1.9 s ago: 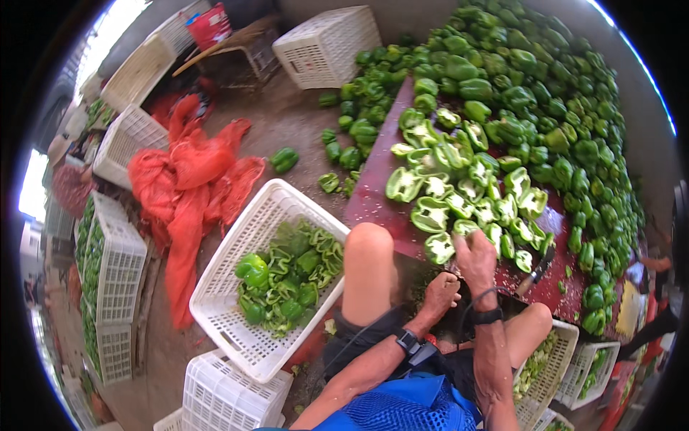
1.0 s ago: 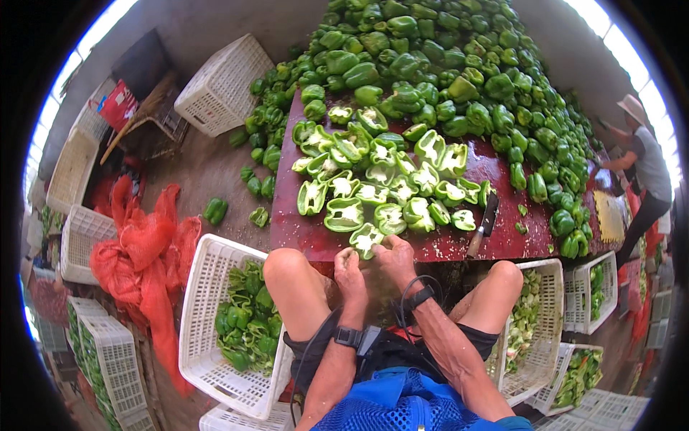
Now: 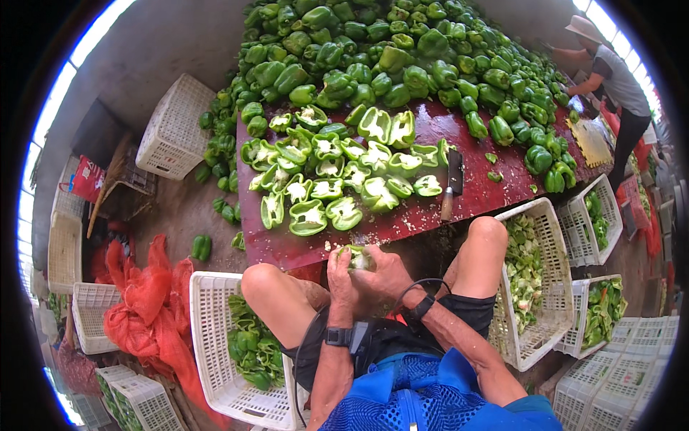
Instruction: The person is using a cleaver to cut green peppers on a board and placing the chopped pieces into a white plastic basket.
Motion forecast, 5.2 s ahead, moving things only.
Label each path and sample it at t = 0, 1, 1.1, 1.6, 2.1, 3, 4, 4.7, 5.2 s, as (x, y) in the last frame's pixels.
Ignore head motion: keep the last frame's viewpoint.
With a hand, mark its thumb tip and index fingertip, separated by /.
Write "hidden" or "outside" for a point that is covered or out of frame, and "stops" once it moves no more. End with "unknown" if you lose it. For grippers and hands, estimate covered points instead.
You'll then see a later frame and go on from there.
green pepper half: (354, 259) (364, 262) (360, 269) (371, 265) (369, 281) (260, 268) hidden hidden hidden
large green pepper half: (308, 218) (308, 218) (308, 218) (308, 218) (308, 218) (308, 218) (308, 227) (305, 224) (358, 256)
left hand: (343, 251)/(349, 250) (365, 257)/(367, 252) (348, 255)/(356, 250) (354, 250)/(368, 244) (354, 260)/(364, 257) (362, 254)/(371, 245) (335, 260)/(336, 254) (343, 260)/(341, 257) (324, 254)/(344, 239)
right hand: (357, 270)/(366, 257) (374, 260)/(377, 257) (369, 263)/(367, 260) (535, 245)/(539, 238) (376, 276)/(369, 279) (267, 262)/(266, 230) (318, 223)/(323, 214) (314, 211)/(316, 210) (357, 238)/(351, 235)

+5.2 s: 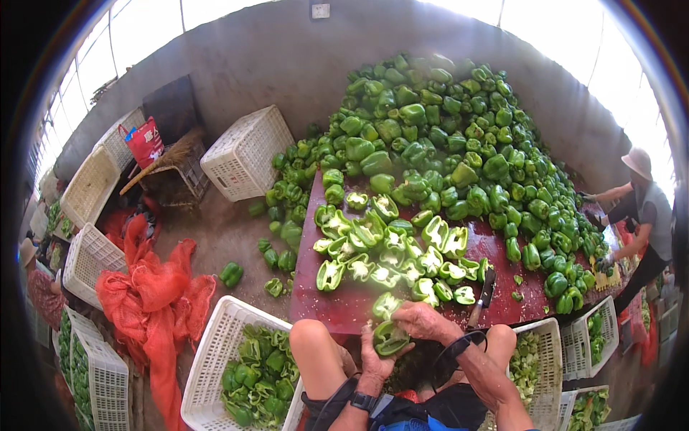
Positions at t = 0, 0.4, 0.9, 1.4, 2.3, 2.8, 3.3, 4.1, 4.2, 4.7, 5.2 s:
large green pepper half: (390, 338) (389, 332) (380, 342) (392, 333) (397, 341) (396, 336) (397, 336) (406, 348) (401, 346) (394, 349) (460, 350)
left hand: (364, 329)/(383, 321) (379, 331)/(386, 324) (387, 335)/(387, 328) (396, 338)/(393, 325) (381, 333)/(397, 325) (401, 339)/(400, 329) (385, 332)/(395, 320) (407, 346)/(408, 341) (403, 344)/(405, 343) (403, 331)/(407, 331) (439, 331)/(441, 326)
right hand: (400, 323)/(396, 319) (394, 336)/(401, 325) (393, 337)/(399, 327) (399, 336)/(404, 336) (422, 330)/(416, 333) (396, 351)/(398, 345) (428, 361)/(424, 362) (403, 367)/(403, 362) (395, 367)/(398, 362) (524, 357)/(528, 352) (477, 354)/(479, 338)

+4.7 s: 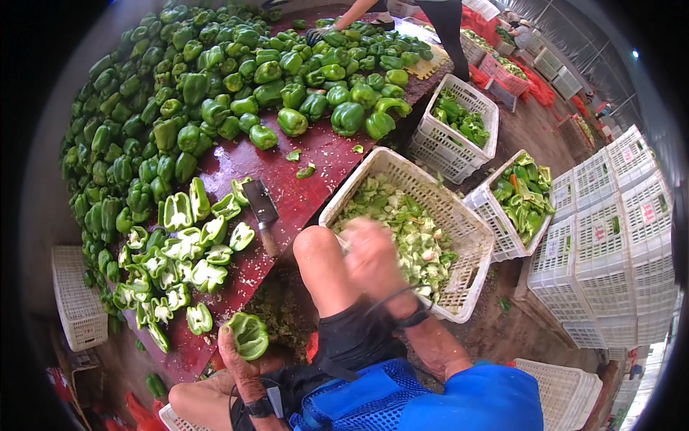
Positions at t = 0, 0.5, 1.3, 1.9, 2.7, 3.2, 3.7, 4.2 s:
large green pepper half: (248, 335) (273, 301) (176, 407) hidden hidden hidden hidden hidden
green pepper half: (199, 318) (199, 318) (199, 318) (215, 302) (230, 335) (243, 360) (239, 365) (231, 370)
left hand: (224, 328)/(232, 319) (228, 313)/(237, 297) (173, 417)/(171, 414) (194, 359)/(184, 354) (235, 326)/(230, 319) (239, 348)/(237, 341) (225, 360)/(229, 348) (215, 366)/(219, 347)
right hand: (350, 242)/(349, 232) (289, 292)/(273, 277) (212, 305)/(205, 297) (213, 291)/(208, 283) (237, 341)/(227, 331) (246, 346)/(235, 342) (245, 347)/(229, 346) (274, 284)/(246, 287)

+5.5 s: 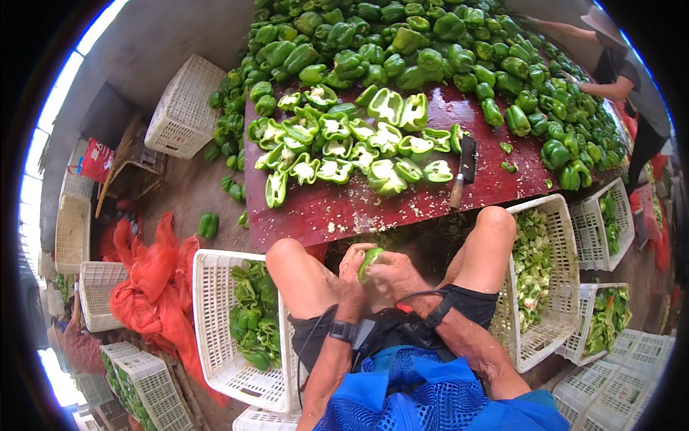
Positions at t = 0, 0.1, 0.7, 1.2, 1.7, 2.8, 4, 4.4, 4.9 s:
green pepper half: (369, 262) (367, 263) (363, 269) (254, 278) hidden hidden hidden hidden hidden
green pepper half: (386, 178) (386, 178) (386, 178) (386, 178) (368, 176) (353, 251) (350, 250) (353, 253) (361, 255)
left hand: (359, 254)/(372, 249) (357, 252)/(369, 248) (348, 250)/(358, 247) (236, 272)/(234, 264) (271, 260)/(271, 253) (351, 249)/(349, 239) (358, 252)/(347, 237) (363, 256)/(353, 236) (341, 246)/(354, 233)
right hand: (369, 272)/(366, 273) (367, 270)/(365, 272) (500, 242)/(499, 239) (391, 184)/(400, 188) (364, 197)/(371, 173) (359, 259)/(368, 246) (358, 249)/(366, 242) (362, 255)/(366, 245) (417, 243)/(408, 236)

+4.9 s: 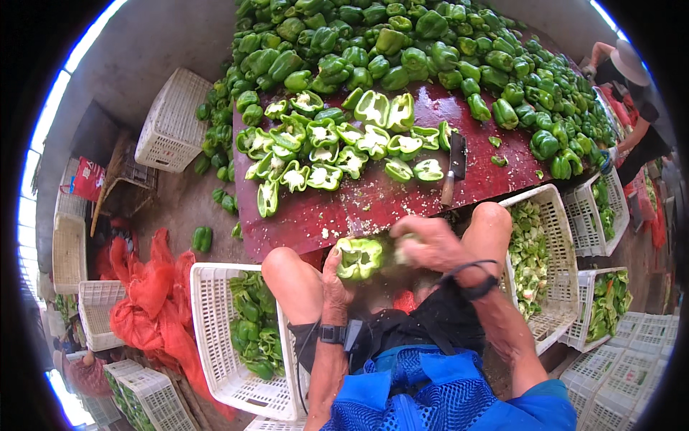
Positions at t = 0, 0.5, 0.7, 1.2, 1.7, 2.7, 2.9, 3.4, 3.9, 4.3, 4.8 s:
green pepper half: (358, 259) (371, 264) (366, 258) (380, 209) (371, 249) (362, 243) (358, 244) (348, 255) (377, 256) (323, 250) (206, 286)
left hand: (337, 250)/(350, 236) (349, 253)/(370, 238) (345, 247)/(365, 229) (349, 243)/(353, 236) (341, 242)/(366, 231) (365, 247)/(354, 237) (363, 246)/(352, 236) (315, 251)/(340, 235) (336, 247)/(364, 228) (308, 250)/(319, 224) (217, 260)/(205, 262)
right hand: (414, 243)/(405, 236) (406, 256)/(399, 239) (378, 252)/(366, 236) (384, 223)/(384, 185) (388, 235)/(382, 232) (358, 254)/(357, 255) (360, 248)/(365, 252) (486, 221)/(484, 218) (380, 252)/(378, 235) (346, 251)/(341, 222) (369, 242)/(366, 240)

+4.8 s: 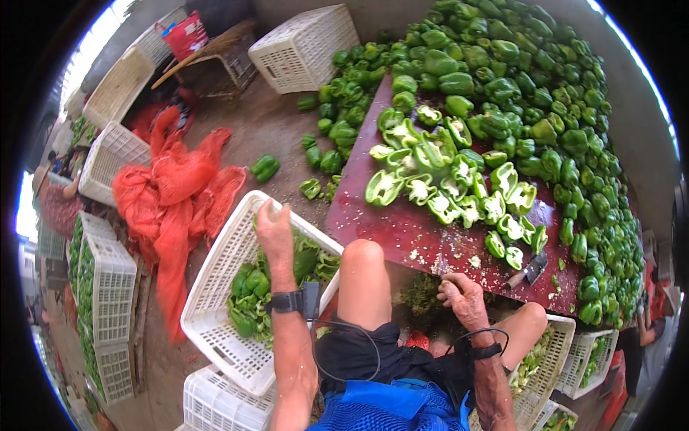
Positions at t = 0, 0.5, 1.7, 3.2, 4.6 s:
narrow green pepper half: (383, 187) (389, 197) (434, 284) (438, 286) (458, 302)
left hand: (293, 204)/(273, 196) (379, 191)/(376, 177) (427, 284)/(430, 273) (429, 289)/(435, 272) (456, 291)/(468, 286)
right hand: (446, 285)/(442, 281) (439, 308)/(436, 302) (426, 292)/(435, 289) (437, 292)/(437, 293) (450, 319)/(472, 288)

